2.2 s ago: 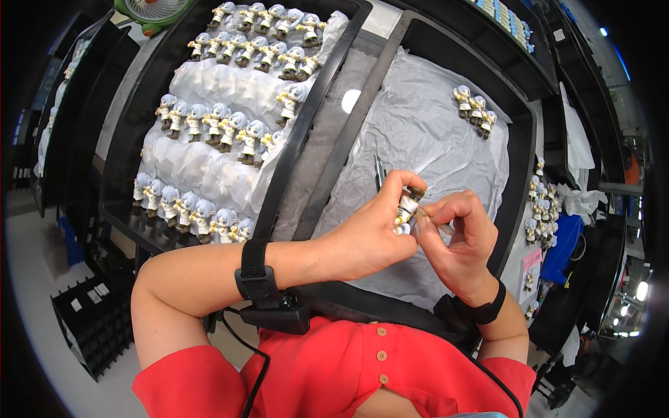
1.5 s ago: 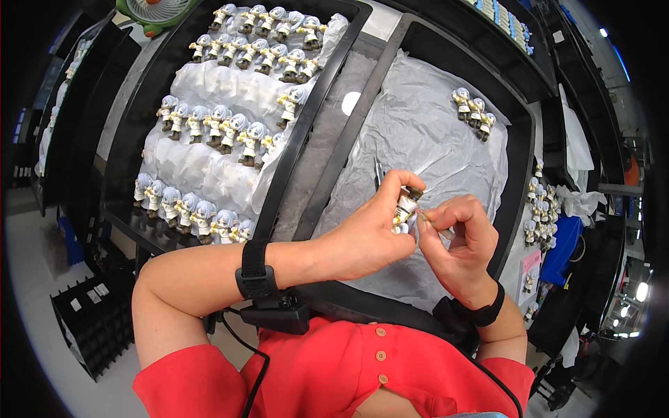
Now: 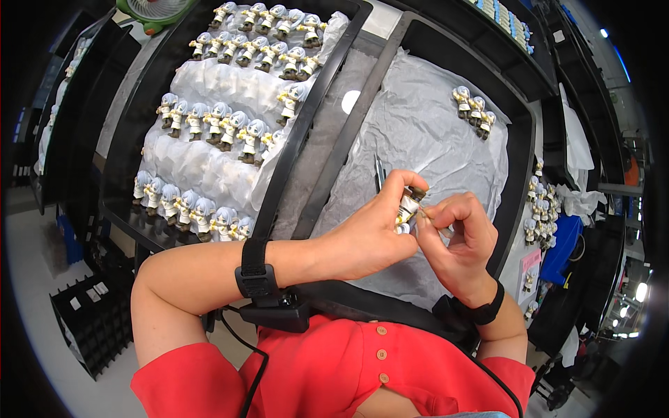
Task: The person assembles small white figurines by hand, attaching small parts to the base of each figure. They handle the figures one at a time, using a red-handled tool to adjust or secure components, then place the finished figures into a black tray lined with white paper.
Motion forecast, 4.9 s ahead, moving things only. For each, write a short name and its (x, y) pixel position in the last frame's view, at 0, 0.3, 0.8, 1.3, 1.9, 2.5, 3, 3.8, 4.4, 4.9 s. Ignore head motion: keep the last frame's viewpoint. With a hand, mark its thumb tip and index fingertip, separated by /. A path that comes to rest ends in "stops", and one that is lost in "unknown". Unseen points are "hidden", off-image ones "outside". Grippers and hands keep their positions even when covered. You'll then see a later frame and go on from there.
small grey-beige finishing tool: (424, 213) (425, 213) (422, 214) (426, 216) (423, 214) (428, 217) (426, 214) (431, 214) (454, 196) (437, 185)
right hand: (423, 218)/(440, 220) (423, 218)/(439, 220) (422, 219)/(438, 220) (425, 221)/(442, 224) (423, 220)/(439, 222) (426, 222)/(443, 226) (424, 221)/(440, 223) (427, 220)/(443, 224) (446, 206)/(467, 204) (432, 196)/(454, 187)

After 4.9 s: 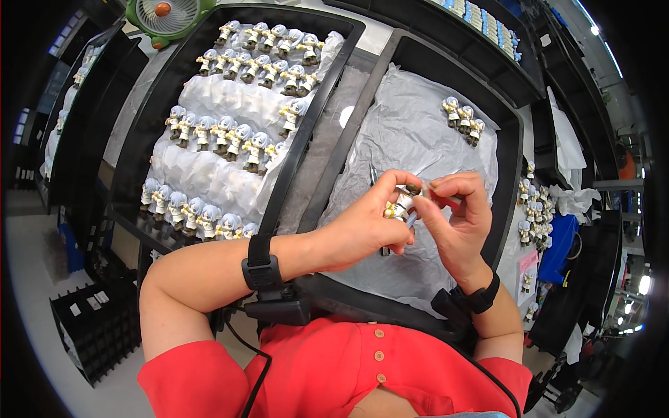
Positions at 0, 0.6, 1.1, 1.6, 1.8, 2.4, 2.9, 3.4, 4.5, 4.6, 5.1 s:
white figurine with pale blue hair: (400, 205) (399, 203) (396, 192) (397, 196) (396, 199) (397, 199) (396, 199) (394, 197) (397, 177) (398, 177) (414, 172)
small grey-beige finishing tool: (426, 188) (417, 181) (420, 173) (422, 183) hidden hidden hidden hidden hidden hidden hidden
left hand: (406, 235)/(419, 188) (399, 232)/(421, 180) (393, 219)/(413, 173) (398, 222)/(415, 178) (401, 225)/(415, 180) (401, 225)/(418, 180) (399, 224)/(417, 179) (395, 223)/(412, 178) (398, 173)/(394, 145) (395, 171)/(393, 145) (392, 165)/(400, 158)
right hand: (423, 198)/(442, 188) (426, 183)/(431, 181) (429, 174)/(425, 170) (433, 175)/(428, 175) (421, 178)/(419, 178) (396, 200)/(395, 190) (418, 177)/(413, 175) (418, 181)/(420, 170) (404, 205)/(414, 176) (407, 203)/(418, 174) (438, 179)/(438, 158)

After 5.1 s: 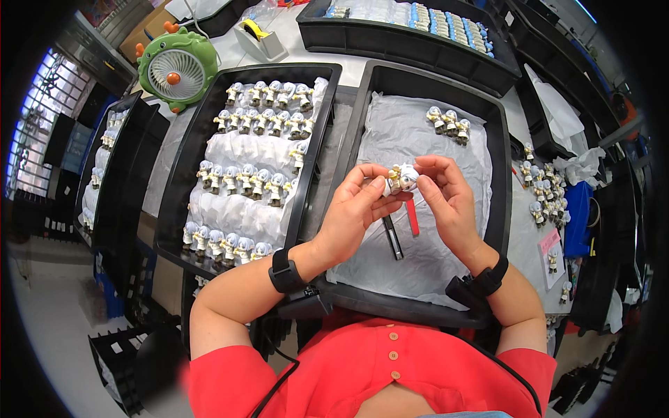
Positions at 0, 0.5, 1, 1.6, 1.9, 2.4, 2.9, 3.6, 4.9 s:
white figurine with pale blue hair: (400, 179) (399, 189) (402, 192) (401, 193) (396, 190) (393, 186) (266, 125) (282, 143) hidden
left hand: (379, 177)/(387, 170) (387, 182)/(400, 170) (390, 184)/(402, 169) (385, 178)/(403, 169) (390, 185)/(401, 171) (388, 175)/(397, 168) (279, 128)/(272, 119) (285, 151)/(279, 134) (426, 131)/(426, 114)
right hand: (422, 179)/(419, 162) (421, 174)/(412, 171) (423, 172)/(411, 173) (421, 174)/(411, 173) (398, 202)/(403, 172) (418, 172)/(419, 160) (422, 165)/(423, 155) (423, 166)/(422, 161) (444, 183)/(451, 172)

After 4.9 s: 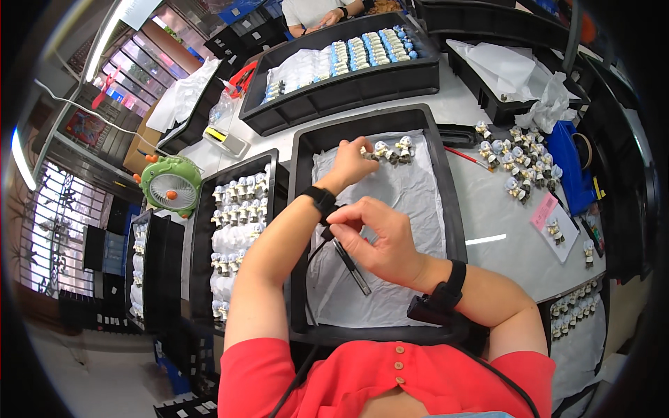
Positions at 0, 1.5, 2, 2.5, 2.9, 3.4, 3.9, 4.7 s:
white figurine with pale blue hair: (368, 153) (304, 235) (306, 236) (310, 226) stops
left hand: (373, 167)/(369, 151) (299, 227)/(313, 204) (300, 228)/(313, 211) (301, 227)/(311, 204) (315, 236)/(309, 205) (322, 240)/(308, 206) (319, 240)/(309, 204) (303, 227)/(313, 207)
right hand: (339, 229)/(339, 219) (339, 251)/(324, 218) (337, 256)/(328, 226) (340, 244)/(334, 217) (346, 228)/(333, 208) (338, 239)/(328, 213) (338, 242)/(327, 212) (342, 233)/(328, 211)

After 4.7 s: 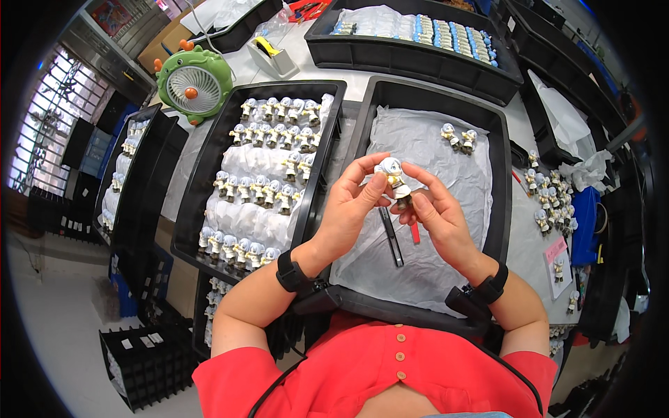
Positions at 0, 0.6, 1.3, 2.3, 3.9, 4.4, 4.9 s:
white figurine with pale blue hair: (394, 181) (394, 184) (401, 187) (262, 151) (278, 160) stops
white figurine with pale blue hair: (450, 136) (450, 136) (450, 136) (450, 136) (429, 129) (389, 171) (385, 179)
left hand: (380, 174)/(387, 157) (377, 173)/(385, 159) (400, 199)/(392, 148) (269, 144)/(257, 134) (264, 120)/(264, 109) (376, 167)/(380, 131) (370, 170)/(377, 146)
right hand: (418, 196)/(404, 168) (414, 198)/(403, 170) (397, 215)/(405, 168) (408, 190)/(406, 173) (435, 141)/(436, 119) (388, 190)/(406, 136) (381, 212)/(396, 151)

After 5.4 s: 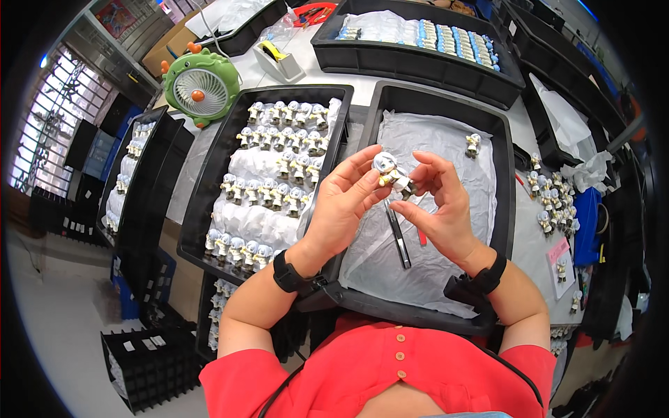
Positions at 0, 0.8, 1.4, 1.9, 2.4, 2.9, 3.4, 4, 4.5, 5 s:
white figurine with pale blue hair: (392, 173) (386, 181) (388, 176) (390, 179) (389, 179) (394, 182) (391, 177) (387, 175) (381, 171) (255, 145)
left hand: (374, 170)/(378, 148) (375, 172)/(381, 156) (362, 162)/(377, 153) (358, 161)/(379, 167) (361, 162)/(381, 163) (383, 186)/(390, 156) (393, 192)/(385, 155) (391, 186)/(388, 155) (383, 174)/(380, 147) (266, 148)/(255, 140)
right hand: (396, 207)/(415, 156) (395, 208)/(402, 182) (402, 200)/(407, 169) (419, 184)/(398, 170) (416, 182)/(402, 172) (414, 182)/(392, 180) (411, 182)/(390, 190) (408, 187)/(389, 195) (397, 193)/(384, 196) (395, 192)/(385, 190)

